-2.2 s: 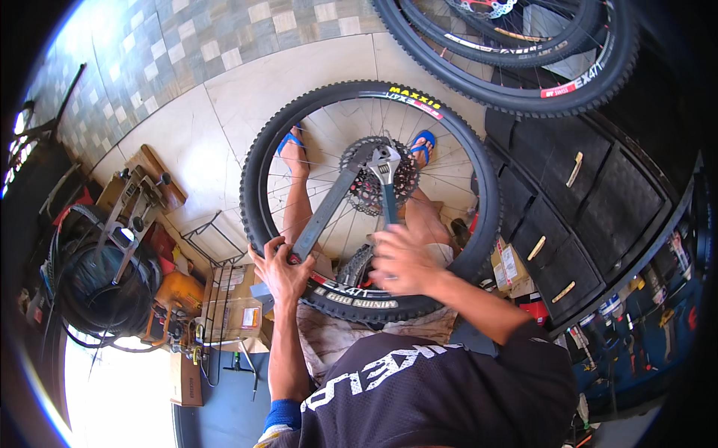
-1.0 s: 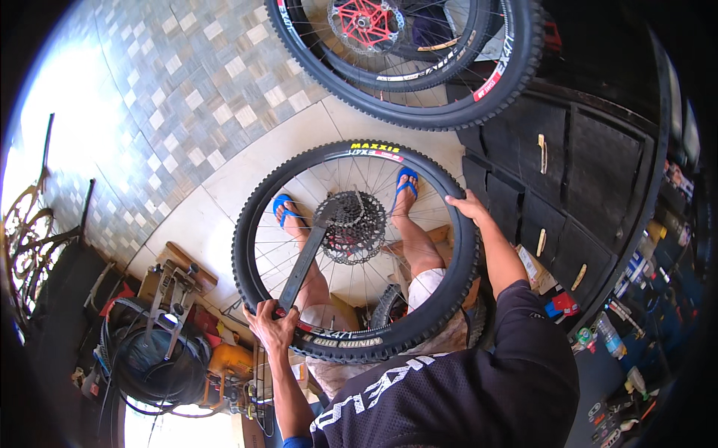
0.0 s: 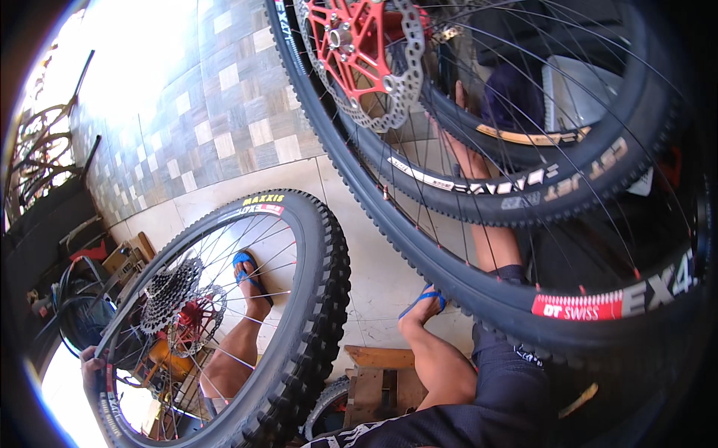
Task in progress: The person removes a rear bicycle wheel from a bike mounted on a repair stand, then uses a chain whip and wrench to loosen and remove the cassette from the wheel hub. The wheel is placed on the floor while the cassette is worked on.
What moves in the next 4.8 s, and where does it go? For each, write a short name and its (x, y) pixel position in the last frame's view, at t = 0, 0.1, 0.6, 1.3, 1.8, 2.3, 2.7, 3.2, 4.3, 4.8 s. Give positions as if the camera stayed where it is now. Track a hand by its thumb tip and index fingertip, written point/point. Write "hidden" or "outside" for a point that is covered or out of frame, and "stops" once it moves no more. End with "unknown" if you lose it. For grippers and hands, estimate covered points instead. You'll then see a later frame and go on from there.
rear bicycle wheel with Maxxis tire and cassette: (219, 325) (219, 322) (232, 338) (247, 351) (246, 342) (210, 363) (200, 347) (220, 345) (220, 345) (252, 372)
flat metal chain whip: (123, 314) (126, 314) (131, 316) (131, 329) (133, 345) (125, 424) (112, 394) (120, 409) stops
adjustable wrench with dark teal handle: hidden hidden (446, 214) (279, 264) (368, 290) (468, 398) (254, 416) (292, 425) (245, 391) outside
left hand: (107, 365)/(112, 358) (107, 366)/(112, 359) (112, 368)/(117, 360) (119, 368)/(125, 362) (140, 374)/(141, 365) (178, 399)/(166, 386) (169, 383)/(153, 362) (255, 392)/(231, 361) (228, 427)/(231, 418) (252, 338)/(254, 324)
right hand: (445, 122)/(457, 96) (446, 118)/(460, 93) (426, 229)/(438, 209) (305, 281)/(303, 267) (377, 320)/(381, 311) (445, 434)/(469, 420) outside outside (230, 423)/(244, 417) outside/(241, 438)

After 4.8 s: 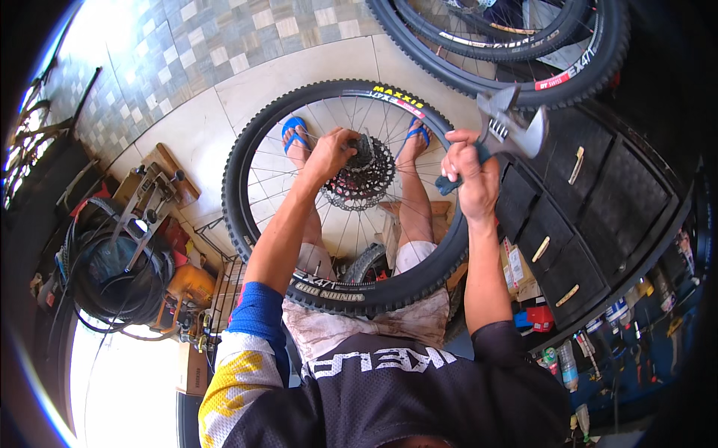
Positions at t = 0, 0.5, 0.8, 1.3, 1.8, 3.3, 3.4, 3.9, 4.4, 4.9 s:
adjustable wrench with dark teal handle: (489, 146) (445, 164) (432, 167) (386, 222) (369, 213) (374, 205) (374, 206) (378, 127) (418, 119) (375, 219)
left hand: (353, 154)/(356, 140) (354, 157)/(356, 148) (360, 146)/(351, 143) (361, 154)/(325, 136) (363, 153)/(332, 134) (364, 154)/(335, 135) (364, 155)/(333, 136) (364, 155)/(326, 132) (362, 154)/(330, 133) (359, 153)/(335, 136)
right hand: (468, 158)/(447, 145) (450, 156)/(431, 159) (438, 152)/(422, 163) (375, 178)/(373, 206) (361, 171)/(355, 189) (357, 217)/(366, 204) (359, 223)/(369, 205) (386, 113)/(383, 116) (430, 141)/(432, 132) (362, 231)/(372, 232)

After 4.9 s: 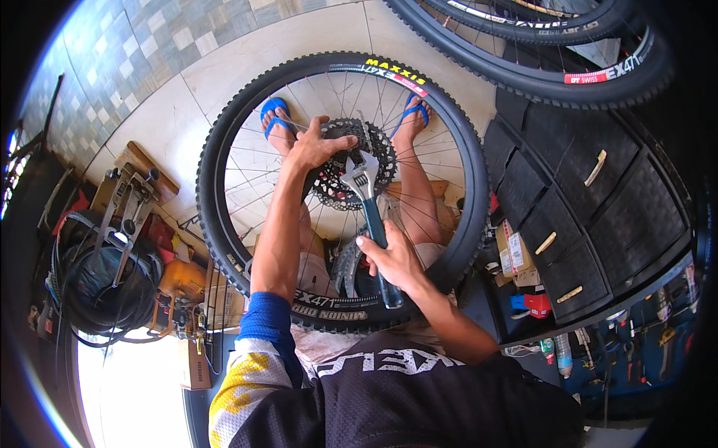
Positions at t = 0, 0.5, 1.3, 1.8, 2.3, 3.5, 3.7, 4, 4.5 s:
adjustable wrench with dark teal handle: (374, 224) (333, 222) (376, 211) (338, 101) (417, 113) (388, 205) (411, 153) (314, 98) (418, 103)
right hand: (359, 239)/(370, 238) (312, 229)/(325, 226) (366, 232)/(371, 215) (329, 81)/(323, 79) (421, 145)/(428, 134) (381, 230)/(387, 217) (426, 162)/(415, 153) (299, 79)/(294, 77) (424, 130)/(433, 121)

